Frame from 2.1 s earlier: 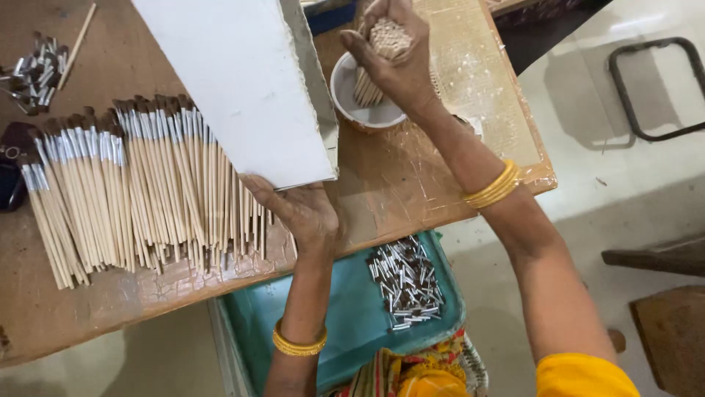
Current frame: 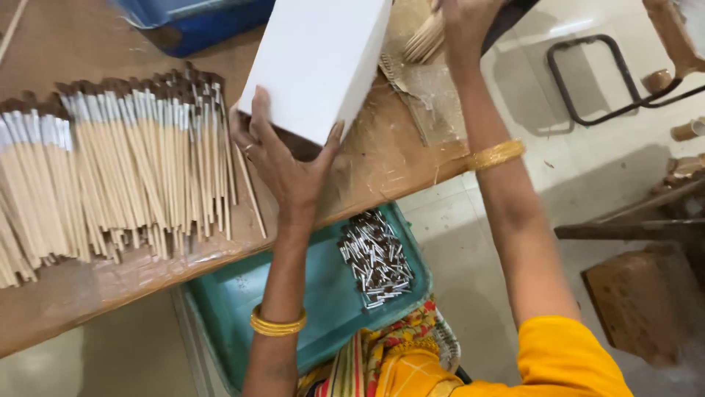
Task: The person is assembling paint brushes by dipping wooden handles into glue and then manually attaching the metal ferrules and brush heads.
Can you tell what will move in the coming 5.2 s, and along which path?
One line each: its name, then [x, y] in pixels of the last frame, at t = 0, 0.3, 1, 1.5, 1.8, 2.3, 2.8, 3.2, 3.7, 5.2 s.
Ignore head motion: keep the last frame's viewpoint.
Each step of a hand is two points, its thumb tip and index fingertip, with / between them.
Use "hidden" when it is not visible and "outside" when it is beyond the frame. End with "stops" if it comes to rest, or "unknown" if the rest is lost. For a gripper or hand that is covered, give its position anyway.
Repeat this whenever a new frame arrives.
white cardboard box: [317, 64] [303, 66] [317, 77] [341, 68] [340, 82] [312, 149] hidden hidden hidden hidden
bundle of wooden handles: [427, 36] [491, 85] [479, 78] [517, 109] [472, 81] [474, 233] [344, 310] [337, 359] [285, 322] [299, 320]
left hand: [334, 127]/[248, 93] [318, 116]/[240, 95] [337, 129]/[266, 93] [354, 141]/[284, 101] [351, 145]/[280, 117] [402, 281]/[415, 276] [366, 320]/[371, 297] [353, 363]/[346, 336] [312, 332]/[304, 313] [326, 330]/[322, 317]
right hand: outside [486, 48]/[498, 55] [474, 37]/[483, 51] [504, 68]/[516, 70] [494, 47]/[501, 47] [485, 238]/[472, 224] [381, 368]/[364, 366] [338, 293]/[321, 289] [362, 274]/[354, 264] [351, 266]/[352, 270]

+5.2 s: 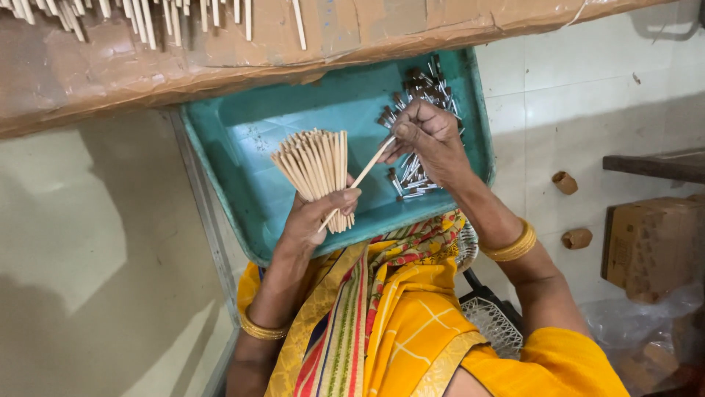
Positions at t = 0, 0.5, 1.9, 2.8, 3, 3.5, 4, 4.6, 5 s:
bundle of wooden handles: [319, 176] [318, 176] [293, 181] [295, 190] [292, 185] [308, 182] [287, 196] [299, 184] [325, 187]
wooden paint brush: [358, 182] [363, 176] [240, 181] stops
wooden paint brush: hidden hidden [324, 179] [339, 212] stops
wooden paint brush: hidden hidden hidden hidden hidden [337, 181] [317, 161] stops
wooden paint brush: hidden hidden hidden hidden hidden hidden hidden [338, 184] [355, 172]
left hand: [350, 194]/[347, 180] [351, 195]/[346, 182] [326, 191]/[323, 178] [320, 204]/[311, 194] [323, 194]/[317, 180] [344, 193]/[340, 182] [314, 208]/[307, 203] [332, 198]/[330, 186] [346, 200]/[337, 184]
right hand: [400, 124]/[398, 130] [393, 141]/[390, 145] [373, 119]/[370, 121] [411, 80]/[404, 68] [392, 94]/[393, 84] [379, 132]/[385, 132] [417, 80]/[419, 74] [371, 122]/[368, 125] [369, 139]/[372, 143]

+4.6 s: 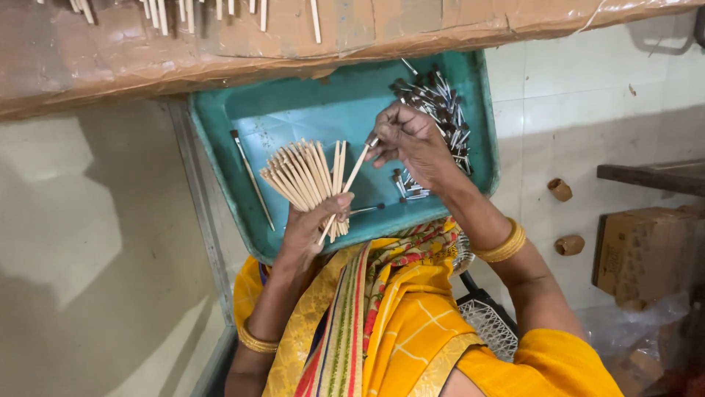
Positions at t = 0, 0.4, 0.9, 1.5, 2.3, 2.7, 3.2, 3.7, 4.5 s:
bundle of wooden handles: [308, 184] [334, 188] [303, 181] [319, 178] [308, 182] [313, 177] [337, 190] [299, 187] [329, 186]
wooden paint brush: [348, 185] [367, 174] [248, 150] stops
wooden paint brush: hidden hidden hidden [358, 188] [350, 175] [350, 175] [350, 175] [350, 175] hidden
wooden paint brush: hidden hidden hidden hidden hidden [358, 180] [370, 169] [343, 155] [343, 155]
left hand: [341, 199]/[339, 187] [355, 201]/[346, 185] [338, 194]/[328, 179] [356, 193]/[352, 181] [340, 194]/[328, 173] [348, 190]/[347, 175] [353, 197]/[346, 186] [330, 203]/[321, 194] [355, 196]/[346, 182]
right hand: [383, 125]/[380, 128] [381, 142]/[383, 146] [404, 67]/[405, 51] [390, 137]/[392, 139] [420, 82]/[417, 63] [398, 118]/[395, 118] [382, 144]/[381, 150] [406, 89]/[403, 76] [386, 140]/[383, 143]

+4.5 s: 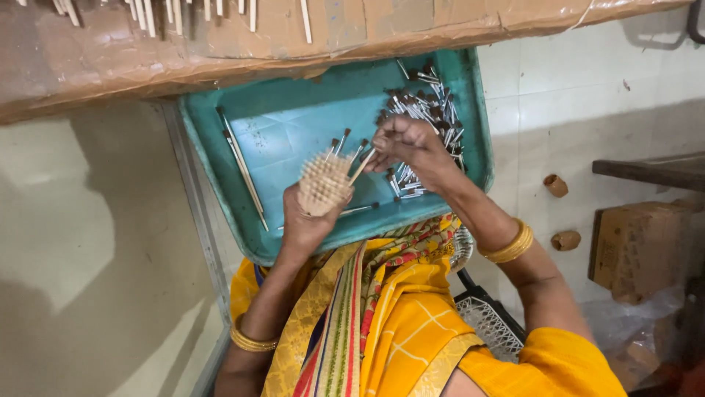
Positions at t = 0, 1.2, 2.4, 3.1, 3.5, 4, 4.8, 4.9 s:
bundle of wooden handles: [324, 185] [306, 182] [295, 165] [312, 170] [317, 174] [343, 189] [307, 173] [310, 173]
wooden paint brush: hidden hidden hidden [352, 165] [353, 174] [366, 157] hidden hidden
left hand: [350, 194]/[340, 180] [344, 195]/[339, 184] [321, 179]/[313, 170] [340, 179]/[344, 170] [343, 185]/[346, 177] [350, 195]/[346, 172] [341, 186]/[339, 172] [343, 189]/[342, 175]
right hand: [380, 138]/[377, 140] [377, 134]/[379, 137] [424, 70]/[421, 59] [392, 104]/[389, 102] [395, 109]/[396, 114] [379, 130]/[381, 134] [385, 112]/[385, 116] [386, 115]/[387, 120]

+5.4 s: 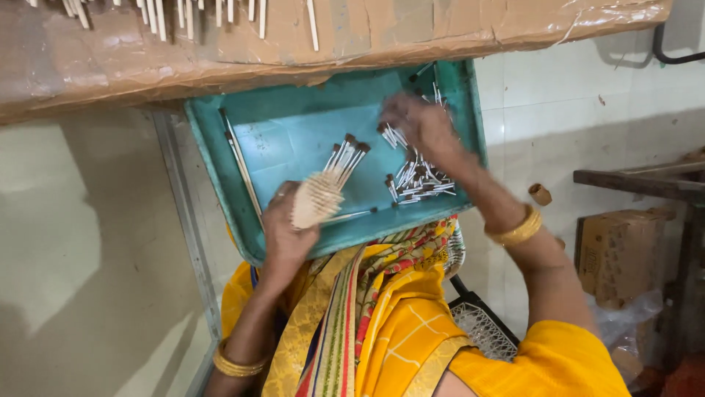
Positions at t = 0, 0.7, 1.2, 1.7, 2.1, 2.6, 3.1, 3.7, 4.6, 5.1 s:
bundle of wooden handles: [316, 201] [282, 194] [284, 193] [329, 217] [279, 202] [278, 195] [304, 187] [280, 195] [306, 182] [312, 179]
wooden paint brush: hidden hidden [330, 190] [347, 178] hidden hidden hidden hidden hidden hidden
left hand: [325, 206]/[320, 189] [313, 209]/[305, 201] [318, 206]/[320, 194] [338, 220]/[330, 200] [308, 210]/[302, 209] [313, 201]/[302, 185] [340, 201]/[336, 190] [310, 207]/[303, 201] [339, 193]/[335, 179] [346, 187]/[344, 179]
right hand: [394, 123]/[390, 114] [420, 90]/[421, 78] [368, 130]/[366, 132] [360, 154]/[361, 158] [422, 107]/[417, 98] [397, 92]/[398, 85] [377, 138]/[381, 138] [419, 108]/[416, 98] [405, 92]/[407, 85] [386, 129]/[389, 129]

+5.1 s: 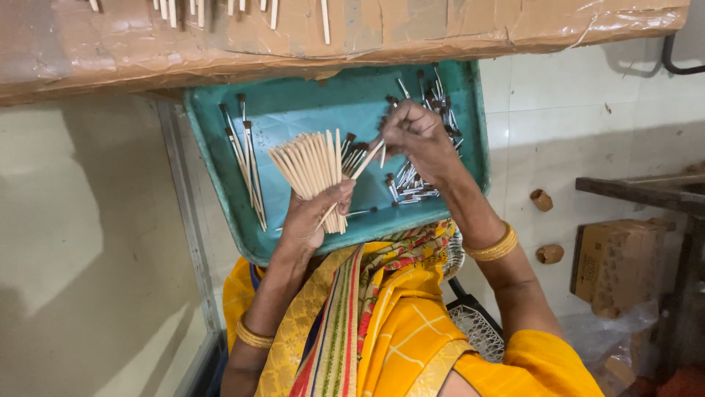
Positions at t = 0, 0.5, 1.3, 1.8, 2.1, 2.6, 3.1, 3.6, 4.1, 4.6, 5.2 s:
bundle of wooden handles: [313, 176] [302, 178] [305, 181] [307, 189] [291, 186] [312, 179] [313, 199] [288, 188] [299, 185] [291, 198] [293, 184]
left hand: [347, 185]/[345, 178] [324, 190]/[317, 177] [342, 192]/[337, 179] [322, 199]/[313, 180] [318, 199]/[312, 191] [344, 189]/[345, 182] [317, 206]/[310, 189] [317, 198]/[315, 184] [338, 194]/[334, 186] [316, 205]/[306, 195] [326, 196]/[321, 184]
right hand: [389, 128]/[391, 128] [385, 117]/[378, 108] [375, 133]/[376, 137] [394, 145]/[390, 128] [394, 117]/[389, 108] [393, 126]/[392, 127] [378, 142]/[383, 132] [369, 117]/[375, 112] [374, 136]/[378, 137] [398, 122]/[399, 108] [371, 124]/[373, 121]

